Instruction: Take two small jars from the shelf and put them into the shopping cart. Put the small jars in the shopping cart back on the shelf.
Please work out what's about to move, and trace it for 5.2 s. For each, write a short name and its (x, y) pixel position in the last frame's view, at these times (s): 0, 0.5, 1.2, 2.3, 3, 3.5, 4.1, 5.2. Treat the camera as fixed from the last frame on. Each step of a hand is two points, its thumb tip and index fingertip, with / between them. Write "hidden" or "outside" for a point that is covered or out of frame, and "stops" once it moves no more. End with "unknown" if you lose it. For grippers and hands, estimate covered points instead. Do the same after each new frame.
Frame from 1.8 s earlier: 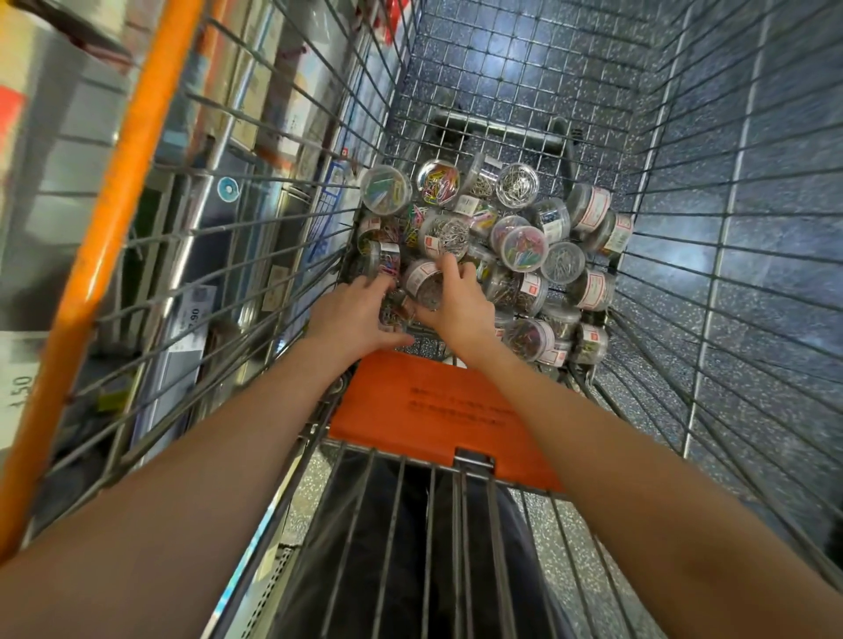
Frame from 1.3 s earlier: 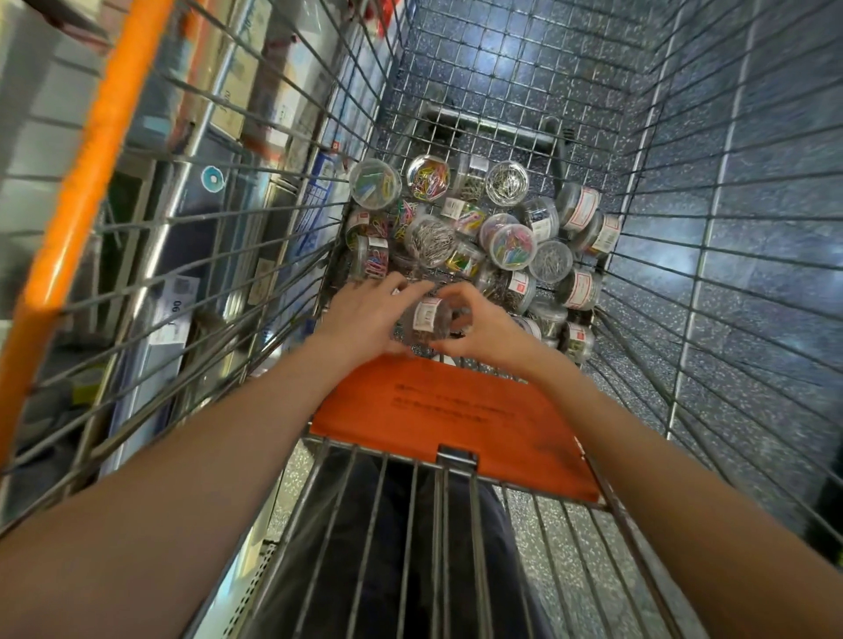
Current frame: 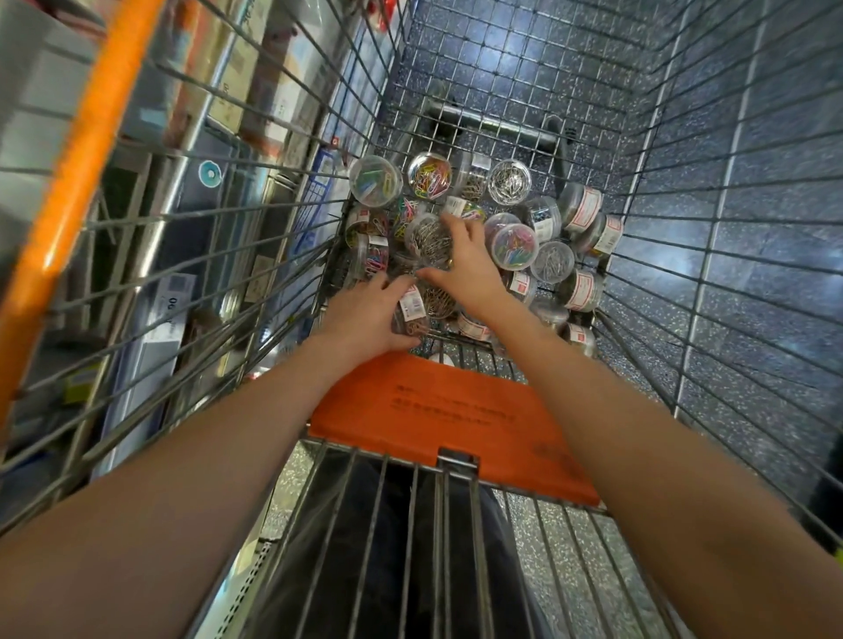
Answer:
small clear jar of silver paper clips with barcode label: (411, 308) (410, 308) (385, 303) hidden hidden hidden hidden hidden
small clear jar of silver clips with red-and-white label: (428, 237) (431, 239) (464, 266) hidden hidden hidden hidden hidden
left hand: (422, 337)/(415, 268) (421, 340)/(412, 270) (402, 345)/(382, 257) unknown
right hand: (416, 272)/(441, 216) (419, 260)/(442, 215) (445, 292)/(462, 227) unknown

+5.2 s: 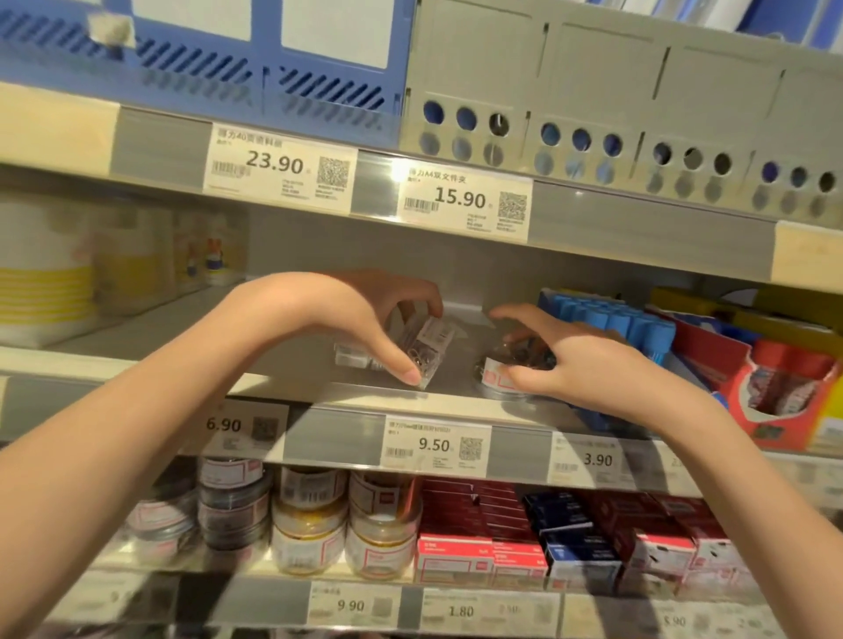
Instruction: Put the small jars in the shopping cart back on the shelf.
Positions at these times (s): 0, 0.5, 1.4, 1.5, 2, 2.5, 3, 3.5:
small clear jar of silver paper clips: (356, 350) (372, 362) (346, 352) (344, 353) (346, 367) hidden hidden hidden
small clear jar of silver clips with red-and-white label: (514, 364) (515, 365) (512, 365) (511, 364) (527, 363) (529, 362) (535, 368) (543, 370)
left hand: (428, 366)/(434, 342) (444, 375)/(470, 310) (391, 361)/(395, 315) (396, 362)/(409, 311) (443, 353)/(444, 325) (430, 345)/(439, 319) (428, 347)/(430, 314) (427, 351)/(429, 316)
right hand: (494, 366)/(481, 304) (496, 366)/(481, 313) (490, 395)/(476, 332) (489, 398)/(473, 330) (510, 393)/(486, 327) (509, 385)/(500, 332) (511, 380)/(537, 337) (524, 368)/(532, 339)

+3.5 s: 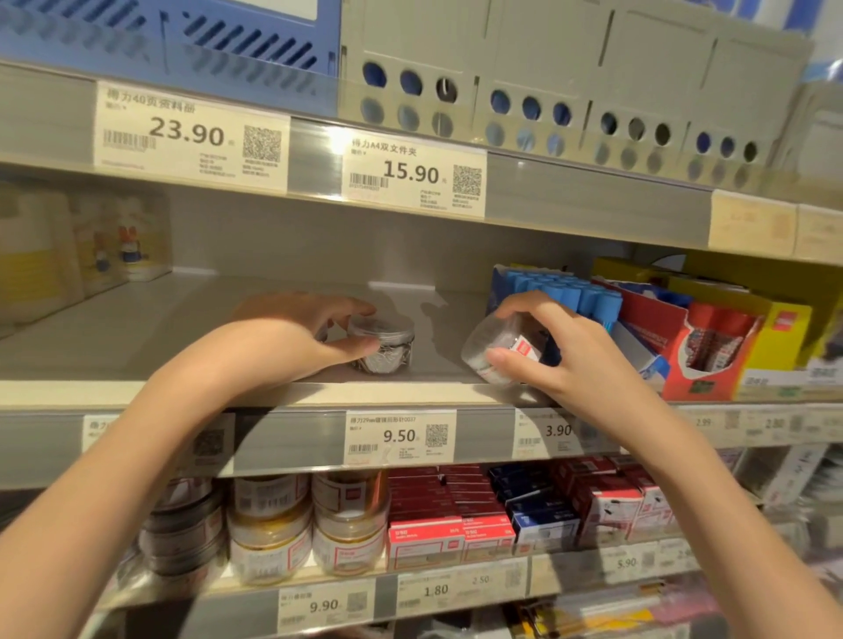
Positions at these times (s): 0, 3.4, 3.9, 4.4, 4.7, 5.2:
small clear jar of silver paper clips: hidden hidden (367, 335) (427, 325) (438, 325) (448, 327)
small clear jar of silver paper clips with barcode label: (382, 345) (478, 336) stops
small clear jar of silver clips with red-and-white label: (504, 349) (509, 368) stops
right hand: (486, 349)/(491, 318) (520, 395)/(517, 344) stops

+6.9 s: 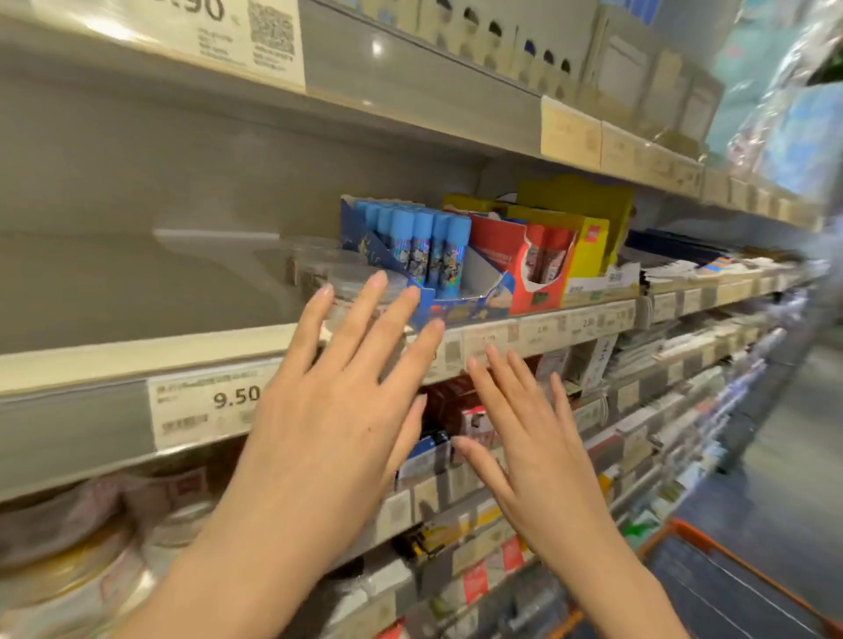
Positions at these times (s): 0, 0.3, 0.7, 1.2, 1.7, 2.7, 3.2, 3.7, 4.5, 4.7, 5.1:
left hand: (411, 392)/(413, 328) (507, 469)/(523, 407) (576, 546)/(597, 487) outside/(686, 614) outside outside outside outside outside outside outside
right hand: (455, 428)/(471, 352) (542, 501)/(561, 429) (624, 586)/(643, 527) outside outside outside outside outside outside outside outside

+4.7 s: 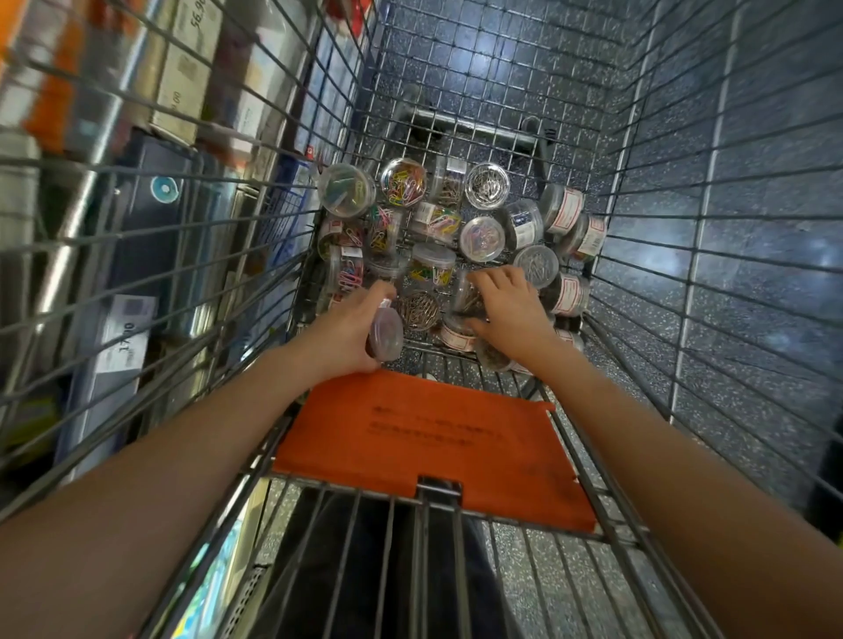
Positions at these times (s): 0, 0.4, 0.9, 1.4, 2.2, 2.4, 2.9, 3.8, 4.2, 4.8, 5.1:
small clear jar of pastel colored paper clips: (386, 333) (385, 336) (386, 337) (380, 318) (376, 320) (372, 318) hidden hidden hidden hidden hidden
small clear jar of silver paper clips: (468, 292) (468, 290) (469, 290) (453, 302) (408, 310) (387, 315) (382, 314) (380, 316) (367, 300) (325, 279) hidden
small clear jar of yellow and green paper clips: (431, 267) (431, 267) (431, 267) (431, 267) (431, 267) (431, 267) (429, 268) (417, 268) (426, 269) (406, 206) hidden
left hand: (383, 368)/(396, 301) (382, 370)/(399, 309) (413, 366)/(396, 312) (409, 356)/(398, 272) (405, 345)/(400, 262) (400, 339)/(399, 268) (401, 341)/(396, 276) (397, 346)/(390, 281) (386, 338)/(372, 265) (316, 332)/(312, 178) unknown
right hand: (462, 315)/(468, 269) (474, 312)/(474, 262) (465, 314)/(474, 266) (446, 331)/(446, 274) (403, 348)/(402, 270) (429, 309)/(436, 254) (432, 291)/(435, 247) (433, 283)/(427, 246) (434, 290)/(431, 236) (428, 241)/(402, 126) unknown

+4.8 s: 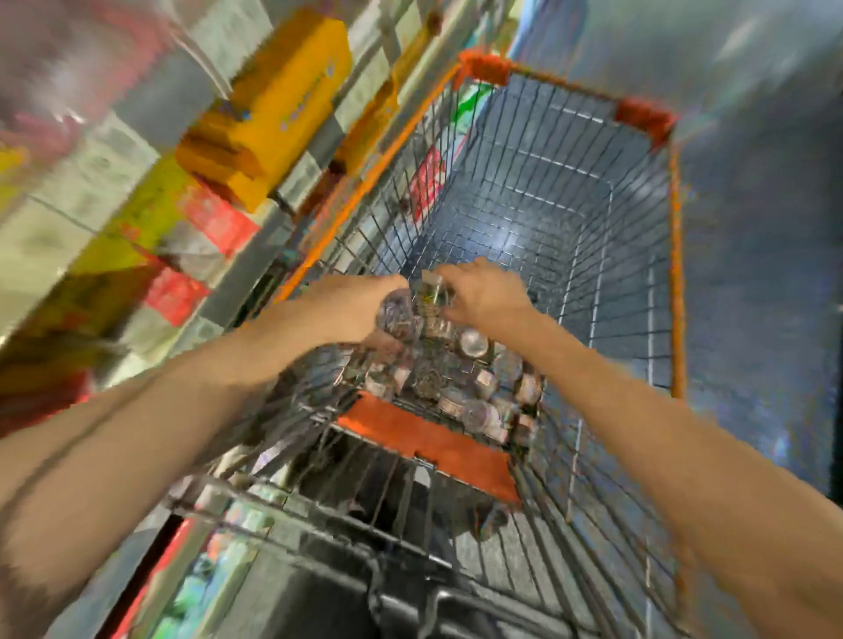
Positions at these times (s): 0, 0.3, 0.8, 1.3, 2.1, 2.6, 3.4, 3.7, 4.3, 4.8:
small clear jar of silver paper clips: (398, 314) (340, 278) outside hidden hidden hidden hidden hidden hidden hidden
small clear jar of yellow and green paper clips: (433, 291) (406, 250) outside hidden hidden hidden hidden hidden hidden hidden
left hand: (392, 330)/(401, 278) (344, 317)/(357, 227) outside unknown
right hand: (439, 308)/(436, 267) (410, 270)/(406, 218) (86, 373)/outside unknown

